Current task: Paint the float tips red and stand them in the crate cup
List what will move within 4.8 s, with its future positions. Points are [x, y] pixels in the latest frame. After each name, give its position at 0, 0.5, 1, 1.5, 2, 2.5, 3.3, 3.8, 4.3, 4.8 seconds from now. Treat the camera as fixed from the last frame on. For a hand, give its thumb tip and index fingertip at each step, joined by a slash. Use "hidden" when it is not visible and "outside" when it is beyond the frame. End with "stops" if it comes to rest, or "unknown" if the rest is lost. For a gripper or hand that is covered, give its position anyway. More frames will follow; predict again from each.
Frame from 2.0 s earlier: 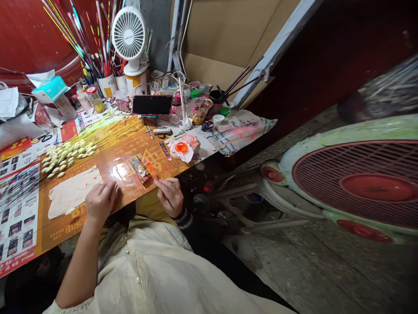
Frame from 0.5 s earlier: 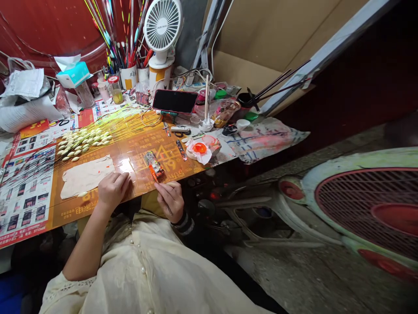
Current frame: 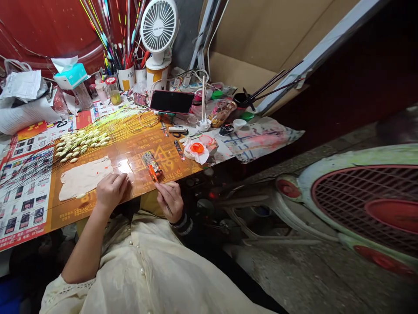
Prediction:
paintbrush with red-orange tip: [159, 186] [150, 190] [147, 189] [151, 190] [150, 191] [148, 191] [140, 194] [142, 193] [140, 199] [135, 200]
thin fishing float with cream body: [115, 181] [115, 182] [114, 184] [115, 183] [114, 183] [115, 184] [116, 185] [116, 185] [109, 188] [102, 191]
left hand: [126, 178]/[127, 177] [127, 180]/[127, 178] [127, 180]/[128, 178] [127, 180]/[128, 178] [128, 181]/[127, 179] [128, 180]/[127, 178] [127, 181]/[127, 180] [128, 181]/[127, 180] [111, 189]/[113, 185] [102, 195]/[105, 190]
right hand: [159, 194]/[157, 184] [153, 200]/[148, 192] [150, 200]/[145, 191] [153, 201]/[148, 191] [152, 199]/[147, 191] [151, 200]/[146, 191] [145, 203]/[138, 194] [146, 203]/[140, 193] [145, 210]/[137, 202] [140, 208]/[131, 201]

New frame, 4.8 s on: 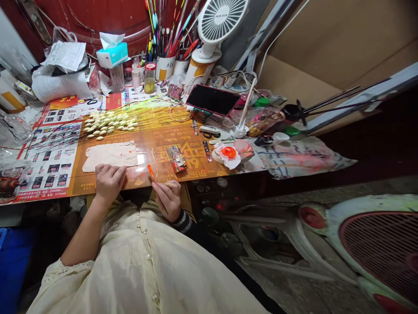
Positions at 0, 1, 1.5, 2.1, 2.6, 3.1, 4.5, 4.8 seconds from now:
paintbrush with red-orange tip: [155, 184] [156, 185] [148, 186] [148, 185] [143, 188] [140, 187] [132, 189] [133, 189]
thin fishing float with cream body: [124, 169] [124, 169] [122, 170] [123, 169] [122, 169] [121, 169] [115, 171] [115, 170]
right hand: [158, 193]/[153, 184] [158, 195]/[155, 185] [150, 196]/[145, 186] [150, 194]/[146, 184] [146, 198]/[141, 189] [143, 196]/[136, 187] [136, 198]/[128, 190] [136, 199]/[130, 189]

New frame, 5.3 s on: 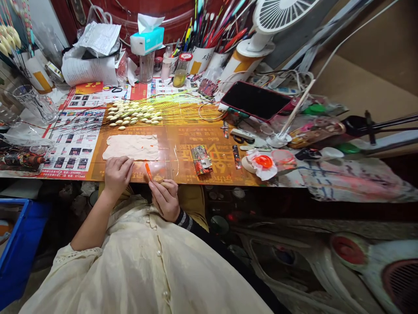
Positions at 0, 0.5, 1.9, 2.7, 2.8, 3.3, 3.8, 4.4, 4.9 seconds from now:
paintbrush with red-orange tip: [152, 183] [150, 181] [144, 182] [144, 185] [142, 184] stops
right hand: [154, 192]/[151, 183] [153, 190]/[148, 181] [147, 191]/[140, 182] [147, 193]/[142, 185] [145, 193]/[140, 185] [143, 193]/[135, 184] [142, 191]/[134, 183] [143, 191]/[134, 183] [144, 193]/[138, 185]

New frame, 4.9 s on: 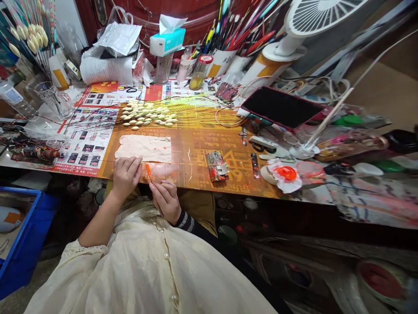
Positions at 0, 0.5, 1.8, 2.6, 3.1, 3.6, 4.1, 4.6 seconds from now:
paintbrush with red-orange tip: [152, 184] [157, 191] [154, 202] [183, 187] [201, 177] [211, 175] [209, 174] [207, 176]
thin fishing float with cream body: [138, 161] [141, 170] outside hidden hidden hidden hidden hidden
left hand: [139, 167]/[142, 158] [141, 172]/[150, 162] outside outside [97, 137]/[99, 136] [148, 112]/[147, 111] [139, 115]/[139, 114] [155, 108]/[153, 111]
right hand: [155, 194]/[151, 185] [159, 199]/[154, 193] [155, 200]/[148, 201] unknown

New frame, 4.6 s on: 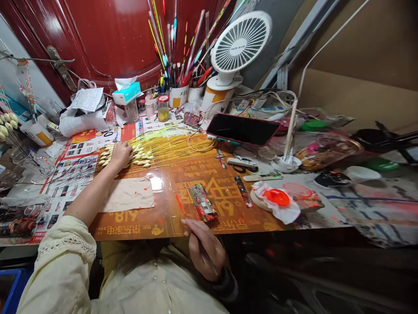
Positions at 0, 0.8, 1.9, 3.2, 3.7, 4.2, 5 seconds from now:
paintbrush with red-orange tip: [191, 228] [183, 235] [180, 221] [201, 217] [397, 243] [351, 211] [372, 217]
thin fishing float with cream body: [129, 150] [112, 178] [115, 220] [153, 204] stops
left hand: [132, 151]/[131, 153] [114, 183]/[118, 178] [74, 227]/[84, 218] [168, 208]/[171, 201] [167, 204]/[169, 198] stops
right hand: [193, 234]/[187, 222] [184, 241]/[179, 234] [177, 229]/[175, 217] [198, 230]/[199, 213] [406, 246]/[364, 226] [325, 199]/[304, 197] [379, 212]/[333, 202]

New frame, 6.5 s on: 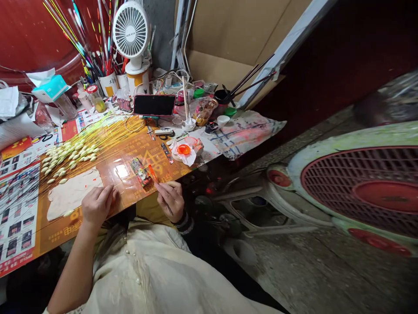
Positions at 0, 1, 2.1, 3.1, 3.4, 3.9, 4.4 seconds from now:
paintbrush with red-orange tip: [159, 188] [162, 186] [148, 194] [148, 199] [140, 200] stops
right hand: [160, 195]/[156, 185] [162, 192]/[159, 184] [150, 203]/[144, 194] [149, 207]/[142, 198] [144, 210]/[137, 202] stops

